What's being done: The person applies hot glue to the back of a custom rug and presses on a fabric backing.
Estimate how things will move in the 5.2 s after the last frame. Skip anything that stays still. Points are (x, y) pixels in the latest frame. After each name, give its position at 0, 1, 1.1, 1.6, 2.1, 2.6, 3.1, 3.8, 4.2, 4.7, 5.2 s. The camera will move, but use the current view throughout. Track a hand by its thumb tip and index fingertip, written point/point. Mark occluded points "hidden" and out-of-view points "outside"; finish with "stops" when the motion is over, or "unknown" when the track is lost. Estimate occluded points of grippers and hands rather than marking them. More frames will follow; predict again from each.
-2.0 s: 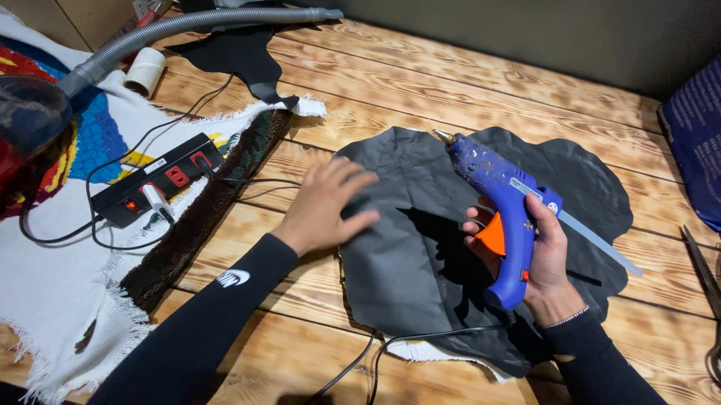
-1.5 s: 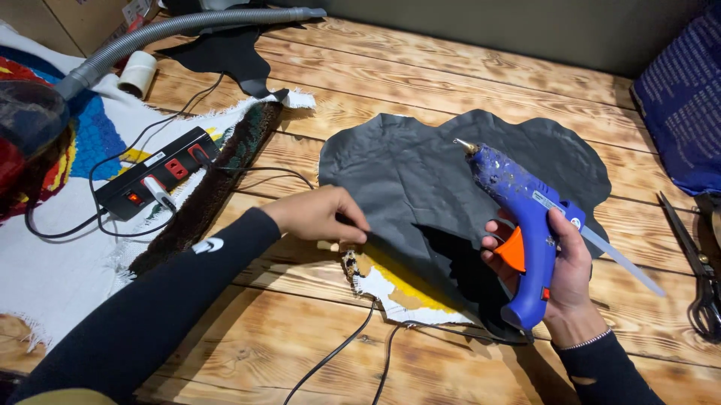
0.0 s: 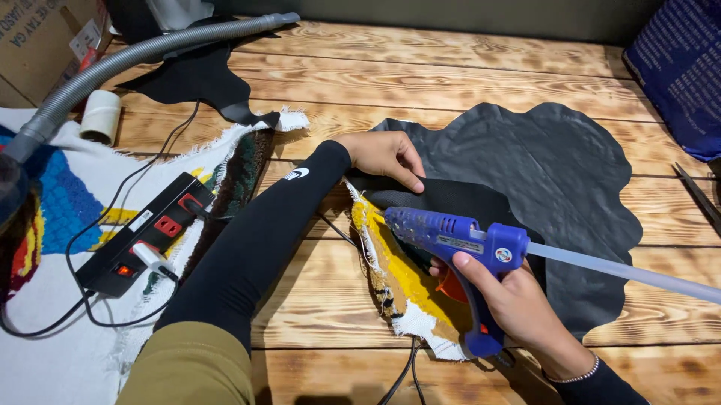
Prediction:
blue hot glue gun: (464, 245) (434, 223) (434, 221) (444, 227) (479, 240) (463, 216) (457, 212) (462, 229) (468, 239) (460, 235) (465, 225)
left hand: (418, 191)/(419, 191) (413, 185)/(416, 192) (412, 185)/(416, 192) (418, 180)/(423, 185) (450, 166)/(454, 167) (452, 163)/(457, 163) (447, 164)/(451, 164) (453, 165)/(457, 163) (454, 164)/(458, 164) (459, 162)/(463, 162) (461, 165)/(466, 163)
right hand: (457, 256)/(439, 258) (430, 230)/(421, 247) (429, 227)/(421, 246) (439, 236)/(433, 253) (470, 251)/(478, 261) (451, 227)/(456, 237) (447, 226)/(456, 241) (455, 247)/(470, 226) (459, 261)/(467, 244) (453, 256)/(459, 233) (453, 243)/(466, 227)

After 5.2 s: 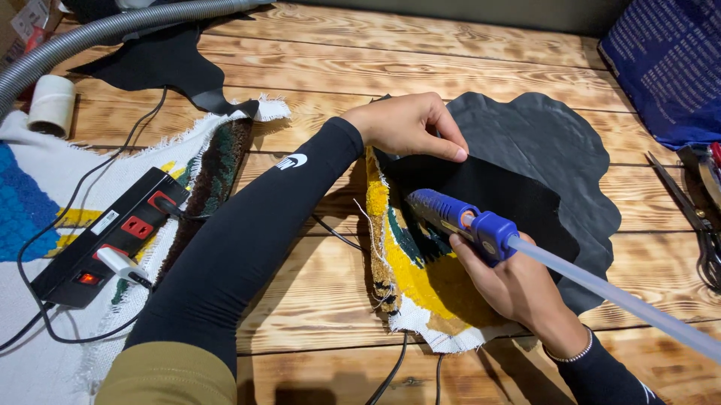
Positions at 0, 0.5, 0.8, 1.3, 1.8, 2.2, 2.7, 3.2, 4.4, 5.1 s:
blue hot glue gun: (464, 223) (476, 244) (474, 253) (464, 232) (476, 236) (471, 234) (465, 224) (467, 220) (449, 230) (434, 221)
left hand: (460, 161)/(463, 159) (458, 160)/(460, 159) (456, 160)/(458, 159) (461, 160)/(464, 158) (464, 161)/(467, 158) (471, 163)/(476, 162) (482, 161)/(485, 157) (482, 161)/(485, 158) (415, 173)/(416, 169) (397, 176)/(396, 175)
right hand: (452, 242)/(465, 225) (469, 268)/(477, 247) (471, 279)/(475, 252) (459, 256)/(463, 228) (472, 261)/(480, 251) (464, 257)/(464, 233) (451, 240)/(457, 218) (454, 236)/(461, 223) (441, 244)/(447, 243) (422, 232)/(423, 243)

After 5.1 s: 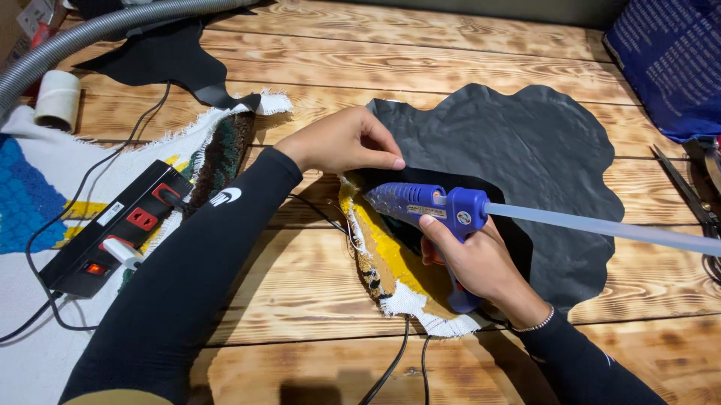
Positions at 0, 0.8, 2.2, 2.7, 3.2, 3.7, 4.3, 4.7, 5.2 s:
blue hot glue gun: (435, 210) (434, 197) (425, 202) (428, 205) (429, 198) (435, 204) (446, 209) (456, 205) (466, 216)
black scalloped fabric backing: (504, 183) (490, 173) stops
yellow and green tufted rug: (400, 263) (403, 257) (401, 256) (403, 257) (405, 255) (406, 255) (410, 255) (414, 258) (413, 261)
left hand: (400, 167)/(399, 165) (339, 190)/(320, 184) (345, 209)/(325, 198) (348, 219)/(326, 202) (349, 220)/(329, 204) (349, 218)/(328, 203) (350, 216)/(331, 203) (358, 217)/(342, 206) (367, 233)/(368, 220)
right hand: (423, 220)/(425, 231) (428, 205)/(427, 224) (419, 209)/(426, 236) (426, 213)/(431, 234) (419, 208)/(427, 230) (429, 213)/(433, 208) (444, 216)/(455, 247) (449, 215)/(464, 235) (462, 230)/(464, 233)

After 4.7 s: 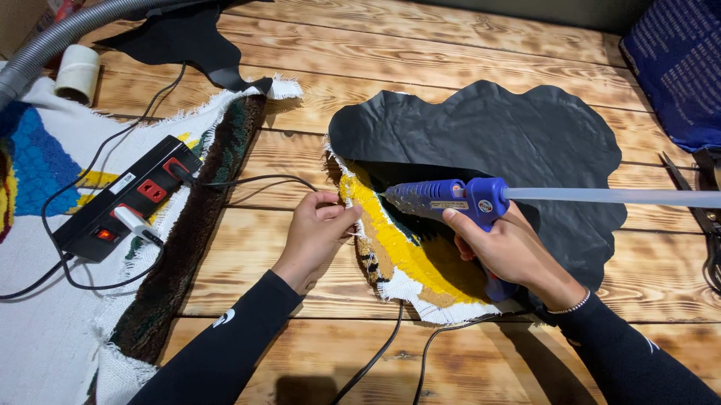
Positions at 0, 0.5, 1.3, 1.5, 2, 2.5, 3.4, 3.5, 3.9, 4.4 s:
blue hot glue gun: (454, 204) (463, 215) (449, 215) (448, 219) (447, 219) (439, 207) (449, 221) (450, 225) (445, 217) (436, 211)
left hand: (356, 211)/(341, 199) (363, 227)/(365, 214) (361, 226)/(365, 214) (360, 225)/(364, 212) (360, 225)/(365, 211) (361, 224)/(367, 211) (355, 226)/(364, 209) (355, 226)/(364, 209) (355, 227)/(364, 210) (356, 227)/(362, 202)
right hand: (446, 213)/(460, 234) (458, 229)/(461, 232) (445, 224)/(453, 251) (443, 238)/(443, 256) (439, 238)/(432, 248) (429, 222)/(428, 241) (440, 237)/(449, 261) (441, 240)/(451, 266) (440, 234)/(431, 248) (427, 227)/(427, 245)

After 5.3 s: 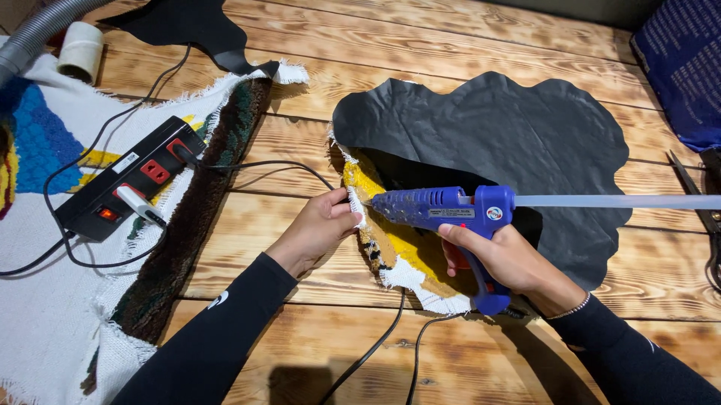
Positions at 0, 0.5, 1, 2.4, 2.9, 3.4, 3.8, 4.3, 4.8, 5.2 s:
blue hot glue gun: (453, 214) (451, 222) (454, 227) (447, 232) (448, 225) (435, 217) (460, 227) (464, 237) (442, 224) (467, 246)
black scalloped fabric backing: (497, 169) (497, 169) (497, 169) (489, 181) (493, 177) (494, 177) (493, 178) stops
left hand: (360, 214)/(367, 191) (364, 239)/(357, 207) (361, 237)/(360, 208) (379, 173)/(385, 158) (393, 151)/(392, 148) (394, 151)/(395, 147) (395, 151)/(394, 146) (396, 148)/(397, 146) stops
right hand: (446, 228)/(451, 255) (444, 236)/(454, 262) (448, 241)/(460, 267) (435, 249)/(435, 266) (442, 242)/(458, 275) (425, 233)/(444, 265) (447, 242)/(470, 269) (459, 272)/(466, 256) (443, 253)/(450, 246) (458, 274)/(466, 259)

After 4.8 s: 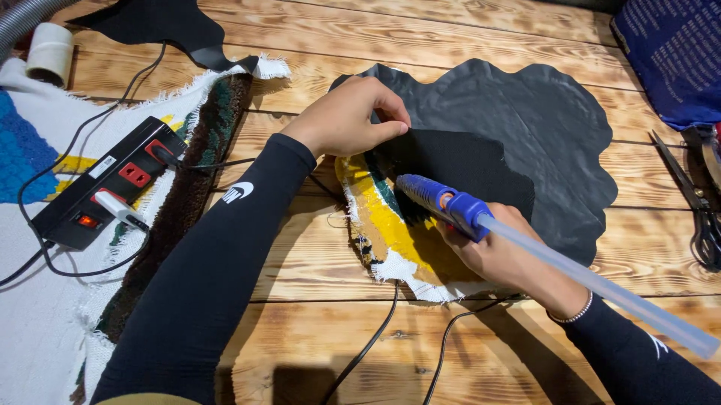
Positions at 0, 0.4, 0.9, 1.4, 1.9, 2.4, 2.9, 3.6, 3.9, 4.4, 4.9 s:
blue hot glue gun: (448, 205) (475, 225) (457, 232) (481, 240) (481, 237) (488, 230) (500, 238) (515, 259) (543, 271) (580, 209) (553, 159)
black scalloped fabric backing: (493, 161) (495, 160) (499, 160) (501, 161) (499, 160) (502, 160) (500, 163) (492, 163) (488, 163) (468, 174) (468, 174)
left hand: (404, 129)/(404, 126) (403, 129)/(404, 126) (398, 134)/(399, 133) (401, 134)/(401, 133) (401, 132)/(402, 133) (402, 133)/(404, 133) (401, 135)/(403, 134) (380, 150)/(381, 147) (367, 158)/(369, 156) (382, 139)/(380, 115) (450, 146)/(430, 111)
right hand: (451, 234)/(457, 227) (467, 254)/(474, 238) (449, 250)/(465, 271) (472, 261)/(462, 245) (466, 253)/(482, 265) (489, 264)/(490, 243) (492, 264)/(501, 246) (504, 280)/(512, 299) (548, 286)/(519, 291) (614, 219)/(549, 229) (571, 162)/(518, 159)

